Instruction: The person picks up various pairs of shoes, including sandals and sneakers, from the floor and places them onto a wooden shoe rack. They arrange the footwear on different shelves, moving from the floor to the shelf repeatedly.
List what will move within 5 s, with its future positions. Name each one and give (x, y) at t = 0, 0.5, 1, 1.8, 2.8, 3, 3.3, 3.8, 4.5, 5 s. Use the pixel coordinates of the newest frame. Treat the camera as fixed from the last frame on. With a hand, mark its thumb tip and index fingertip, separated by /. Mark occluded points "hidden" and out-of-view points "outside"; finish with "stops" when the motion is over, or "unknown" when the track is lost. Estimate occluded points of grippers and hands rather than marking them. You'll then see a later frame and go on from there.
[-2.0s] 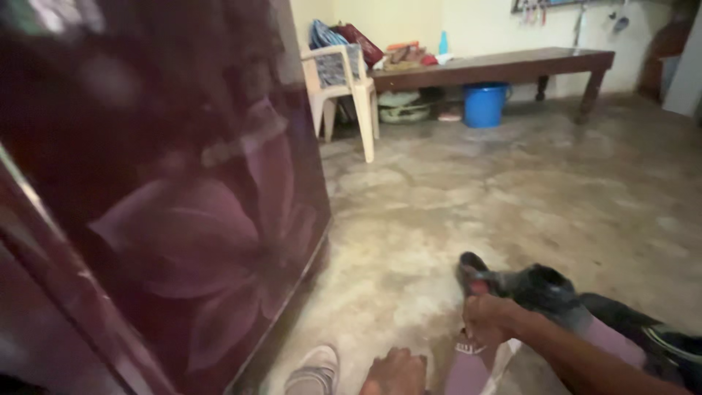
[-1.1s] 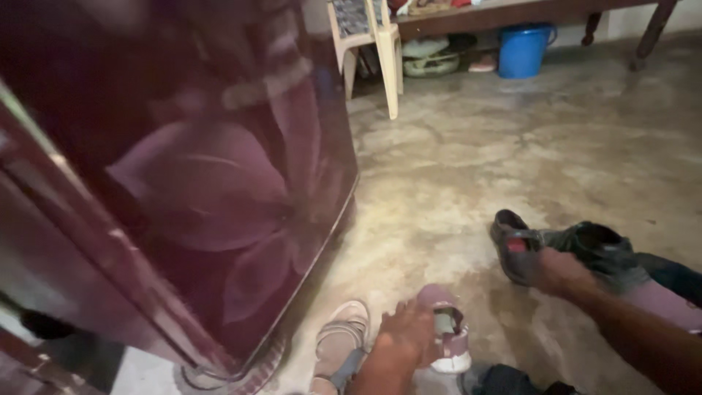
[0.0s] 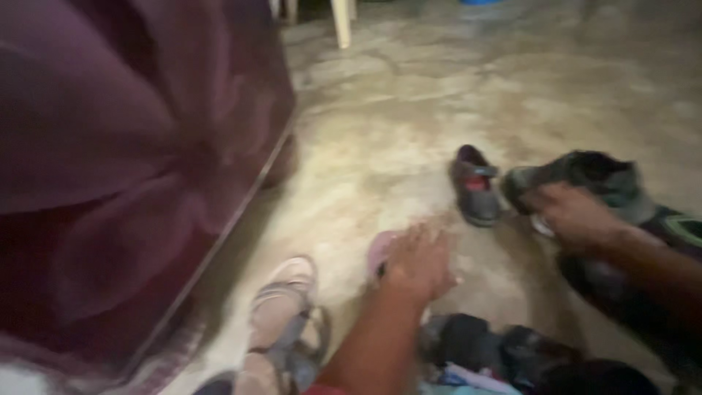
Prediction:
pink slip-on shoe with white sole: (388, 263) (388, 263) (388, 263) (391, 285) (370, 301) (369, 312) (367, 337) outside hidden hidden
pink slip-on shoe with white sole: (570, 225) (582, 233) (550, 245) (480, 297) (432, 291) (428, 294) (428, 323) (395, 377) outside hidden
left hand: (459, 283)/(446, 230) (520, 265)/(495, 213) (517, 263)/(490, 209) (415, 297)/(402, 253) (390, 323)/(392, 306) (389, 328)/(391, 318) (381, 309)/(383, 298) (349, 380)/(334, 343) outside outside
right hand: (517, 224)/(512, 207) (525, 243)/(522, 220) (523, 236)/(529, 233) (476, 282)/(492, 297) (428, 299)/(435, 291) (427, 302)/(435, 292) (417, 314)/(412, 294) (361, 352)/(376, 337) outside outside

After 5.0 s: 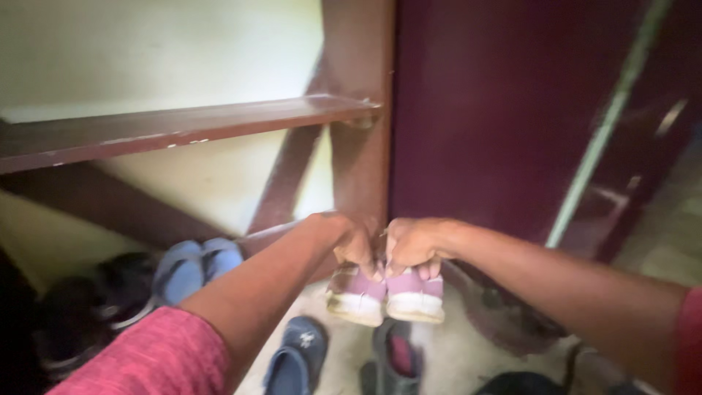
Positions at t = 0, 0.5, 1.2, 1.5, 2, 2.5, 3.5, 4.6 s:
pink slip-on shoe with white sole: (358, 292) (340, 271) (272, 238) (287, 255) (302, 255) (273, 243) (271, 251) (272, 251)
pink slip-on shoe with white sole: (415, 290) (383, 259) (305, 221) (317, 234) (322, 238) (303, 235) (304, 243) (304, 241)
left hand: (372, 283)/(375, 269) (354, 256)/(346, 242) (285, 223)/(268, 208) (299, 236)/(282, 224) (307, 240)/(304, 230) (303, 271)/(288, 233) (301, 311)/(295, 261) (299, 311)/(289, 264)
right hand: (394, 278)/(399, 276) (371, 243)/(382, 246) (301, 199)/(307, 202) (311, 218)/(314, 217) (323, 226)/(327, 219) (312, 262)/(304, 231) (309, 287)/(315, 247) (313, 301)/(312, 266)

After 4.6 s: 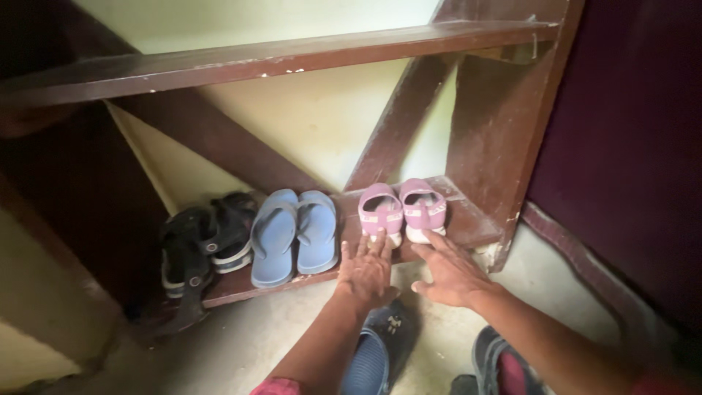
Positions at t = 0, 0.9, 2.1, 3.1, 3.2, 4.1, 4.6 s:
left hand: (397, 295)/(388, 237) (424, 296)/(414, 234) (437, 334)/(419, 293) (547, 362)/(542, 335) (560, 370)/(553, 346) outside outside
right hand: (416, 287)/(416, 242) (436, 277)/(433, 231) (496, 327)/(485, 297) (621, 359)/(597, 330) (620, 355)/(598, 331) outside outside

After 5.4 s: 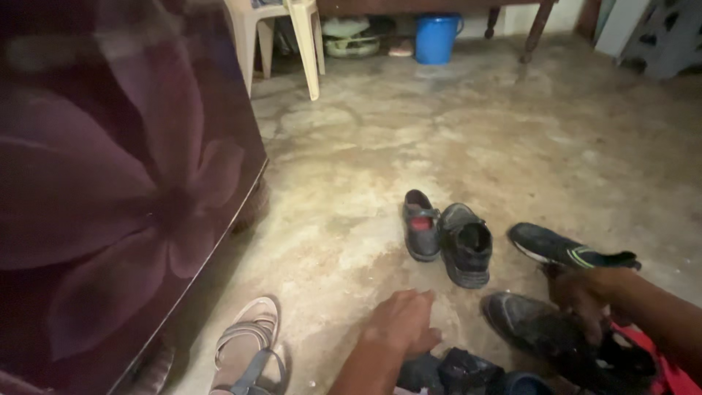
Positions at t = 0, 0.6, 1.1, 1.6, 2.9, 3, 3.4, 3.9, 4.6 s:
black leather sneaker with raised strap: (557, 338) (557, 338) (557, 338) (583, 350) (434, 311) (433, 314) (427, 314) (324, 339) (287, 366)
black leather sneaker with grey sole: (465, 244) (465, 244) (465, 244) (465, 244) (465, 244) (466, 243) (477, 265) (402, 266) (347, 315)
left hand: (439, 338)/(427, 306) (455, 339)/(447, 312) (540, 356)/(494, 294) (554, 358)/(502, 291) (464, 334)/(442, 310) (461, 339)/(441, 317) (448, 340)/(426, 318) (339, 362)/(332, 337) outside/(306, 362)
right hand: (594, 335)/(580, 321) (552, 322)/(516, 300) (610, 343)/(547, 310) (564, 319)/(552, 311) (487, 260)/(486, 224) (475, 268)/(471, 237) (484, 283)/(493, 264) (409, 260)/(413, 241) (358, 327)/(359, 301)

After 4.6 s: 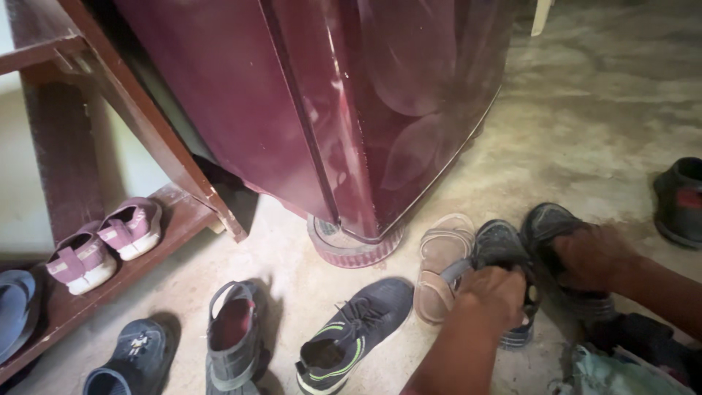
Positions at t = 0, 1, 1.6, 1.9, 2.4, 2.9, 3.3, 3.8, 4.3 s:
black leather sneaker with raised strap: (505, 276) (502, 245) (511, 264) (489, 265) (252, 261) (58, 271) outside outside outside
black leather sneaker with grey sole: (566, 261) (576, 234) (587, 250) (589, 221) (209, 220) (10, 220) outside outside outside
left hand: (523, 319)/(513, 284) (523, 273)/(520, 276) (525, 263)/(524, 254) (496, 247)/(507, 221) (253, 232)/(291, 213) (39, 263)/(73, 228) outside outside unknown
right hand: (565, 278)/(573, 255) (571, 263)/(577, 251) (578, 239)/(575, 225) (561, 198)/(567, 198) (276, 187)/(289, 194) (62, 194)/(67, 190) outside outside outside

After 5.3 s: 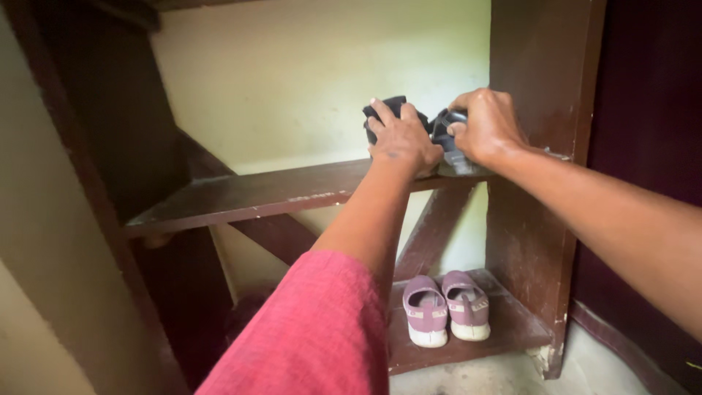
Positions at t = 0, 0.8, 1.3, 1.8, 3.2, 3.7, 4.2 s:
black leather sneaker with raised strap: (399, 134) (403, 138) (414, 133) (453, 125) (467, 138) stops
black leather sneaker with grey sole: (458, 140) (463, 135) (472, 131) (511, 128) (532, 135) stops
left hand: (435, 154)/(405, 115) (425, 168)/(376, 107) (438, 157)/(387, 108) (475, 145)/(425, 104) (520, 308)/(497, 239) (511, 296)/(480, 231) (509, 294)/(479, 233)
right hand: (453, 128)/(451, 107) (452, 173)/(453, 119) (459, 166)/(474, 98) (508, 155)/(516, 93) (548, 242)/(544, 193) (538, 242)/(537, 203) (548, 244)/(542, 208)

